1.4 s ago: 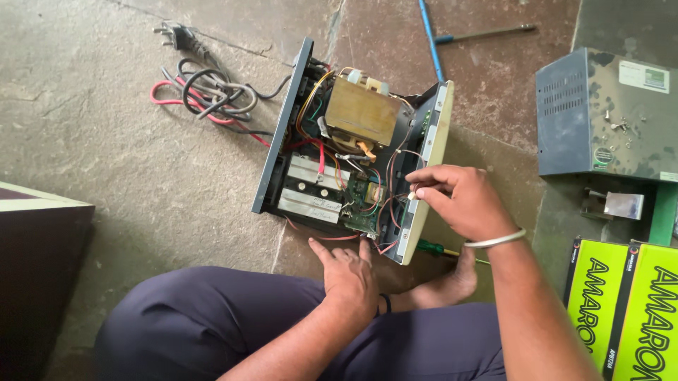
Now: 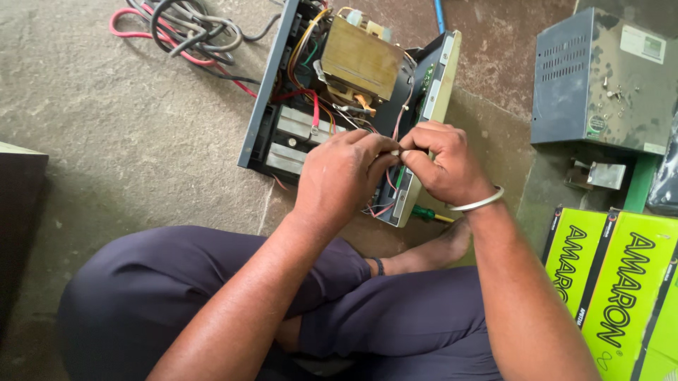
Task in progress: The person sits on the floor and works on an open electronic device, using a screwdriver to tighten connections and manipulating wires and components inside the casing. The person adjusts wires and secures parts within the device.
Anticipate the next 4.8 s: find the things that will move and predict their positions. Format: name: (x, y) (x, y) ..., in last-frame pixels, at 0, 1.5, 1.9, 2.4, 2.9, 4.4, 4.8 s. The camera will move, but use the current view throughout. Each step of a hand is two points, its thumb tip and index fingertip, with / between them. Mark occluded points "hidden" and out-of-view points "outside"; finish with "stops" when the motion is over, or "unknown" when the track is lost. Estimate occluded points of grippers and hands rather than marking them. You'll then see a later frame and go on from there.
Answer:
thin wire with small white connector: (406, 114) (433, 109) (409, 110) stops
wire lead with larger white plug: (395, 153) (366, 145) (364, 158) hidden hidden (392, 151) (382, 180)
left hand: (395, 158)/(391, 148) (355, 158)/(368, 134) (357, 164)/(357, 152) (353, 194)/(346, 193) (346, 172)/(350, 170) (372, 148)/(377, 145) (378, 184)/(376, 176)
right hand: (407, 153)/(405, 151) (469, 105)/(471, 91) (482, 118)/(467, 111) (385, 188)/(371, 178) (378, 185)/(385, 173) (406, 167)/(413, 157) (426, 149)/(430, 143)

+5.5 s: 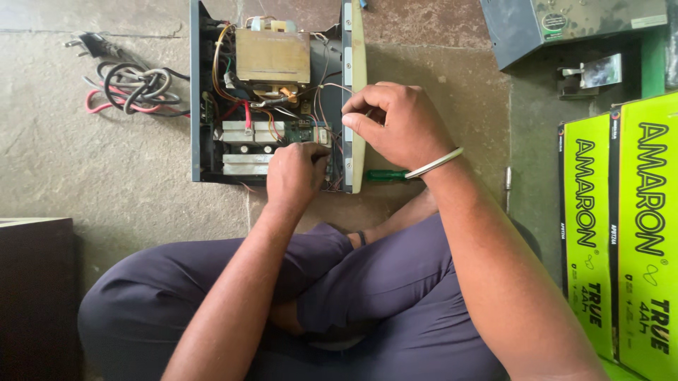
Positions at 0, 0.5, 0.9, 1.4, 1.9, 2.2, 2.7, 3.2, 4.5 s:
left hand: (327, 157)/(327, 152) (320, 155)/(323, 150) (324, 161)/(322, 158) (307, 144)/(313, 135) (299, 140)/(298, 129) (306, 140)/(311, 129) (275, 120)/(270, 102) (261, 90)/(253, 72) (264, 96)/(265, 81)
right hand: (348, 119)/(350, 109) (353, 115)/(356, 106) (353, 114)/(356, 106) (314, 145)/(307, 134) (311, 150)/(307, 139) (310, 147)/(304, 138) (327, 162)/(323, 154) (323, 129)/(326, 87) (334, 120)/(337, 81)

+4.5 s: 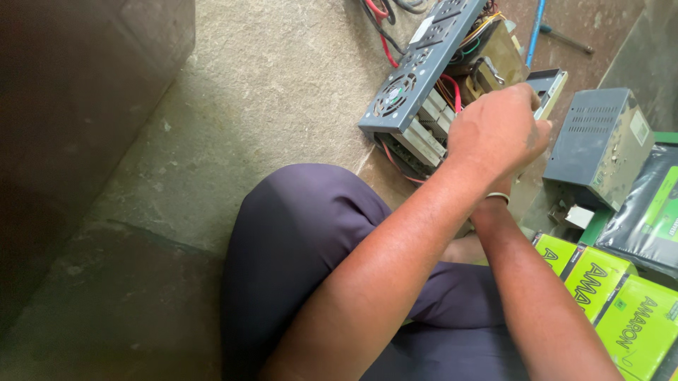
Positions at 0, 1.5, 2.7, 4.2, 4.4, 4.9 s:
right hand: (452, 150)/(478, 126) (454, 166)/(494, 139) (457, 175)/(477, 147) (445, 184)/(469, 152) (445, 184)/(468, 152) (450, 180)/(469, 154)

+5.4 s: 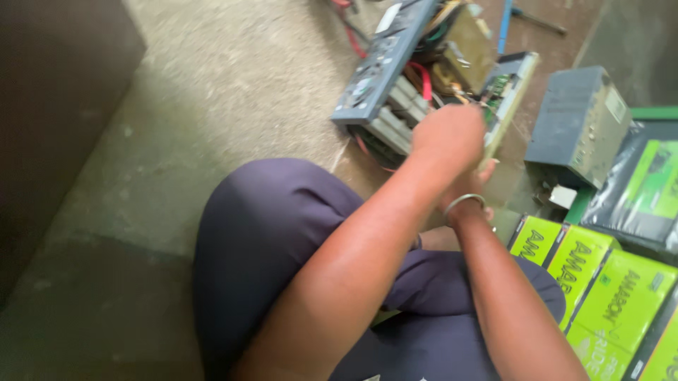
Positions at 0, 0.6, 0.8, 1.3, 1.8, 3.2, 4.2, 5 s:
left hand: (474, 137)/(470, 132) (456, 126)/(460, 122) (451, 132)/(454, 125) (463, 139)/(459, 129) (472, 131)/(468, 122) (470, 126)/(468, 118) stops
right hand: (419, 171)/(441, 135) (438, 171)/(433, 163) (436, 168)/(435, 157) (438, 173)/(438, 156) (438, 152)/(441, 145) (437, 147)/(443, 136) (435, 147)/(444, 130) (431, 147)/(445, 124)

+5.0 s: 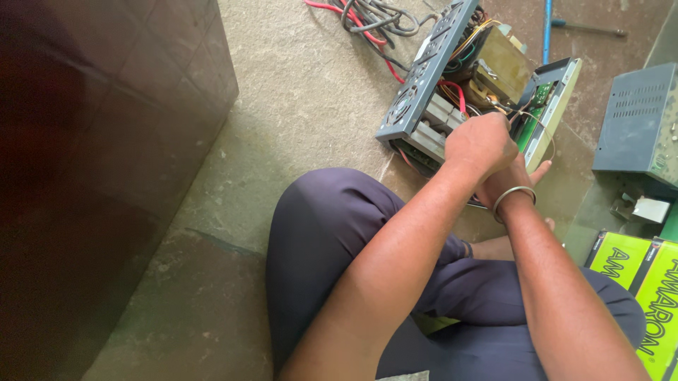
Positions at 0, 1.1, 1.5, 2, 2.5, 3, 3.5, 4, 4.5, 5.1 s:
wire lead with larger white plug: hidden hidden hidden (496, 174) (528, 158) (542, 187) (554, 180) (549, 176) (538, 175) (508, 174)
left hand: (505, 142)/(502, 136) (503, 142)/(499, 136) (503, 144)/(498, 134) (492, 157)/(483, 154) (517, 152)/(523, 152) (535, 177)/(543, 180) (536, 171)/(530, 177) (535, 173)/(529, 177) (523, 171)/(518, 174) (489, 166)/(488, 171)
right hand: (473, 167)/(487, 145) (480, 162)/(486, 155) (474, 159)/(482, 152) (490, 181)/(502, 184) (549, 178)/(565, 173) (604, 199)/(635, 198) (573, 186)/(590, 184) (557, 182)/(571, 171) (549, 181)/(556, 170) (538, 177)/(541, 166)

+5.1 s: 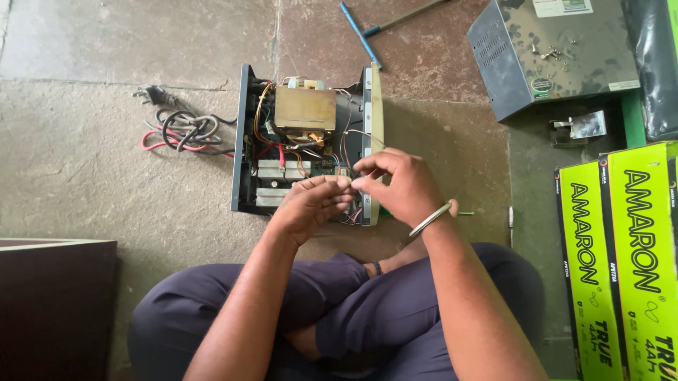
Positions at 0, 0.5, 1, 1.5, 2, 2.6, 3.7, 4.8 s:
left hand: (340, 182)/(348, 184) (348, 195)/(339, 195) (345, 193)/(336, 193) (345, 190)/(338, 191) (344, 191)/(337, 190) (346, 188)/(336, 191) (335, 190)/(332, 192) (335, 190)/(331, 193)
right hand: (359, 180)/(360, 167) (384, 167)/(386, 157) (404, 164)/(404, 159) (406, 165)/(404, 160) (404, 166)/(401, 159) (409, 166)/(406, 155) (416, 168)/(412, 154) (415, 168)/(413, 151)

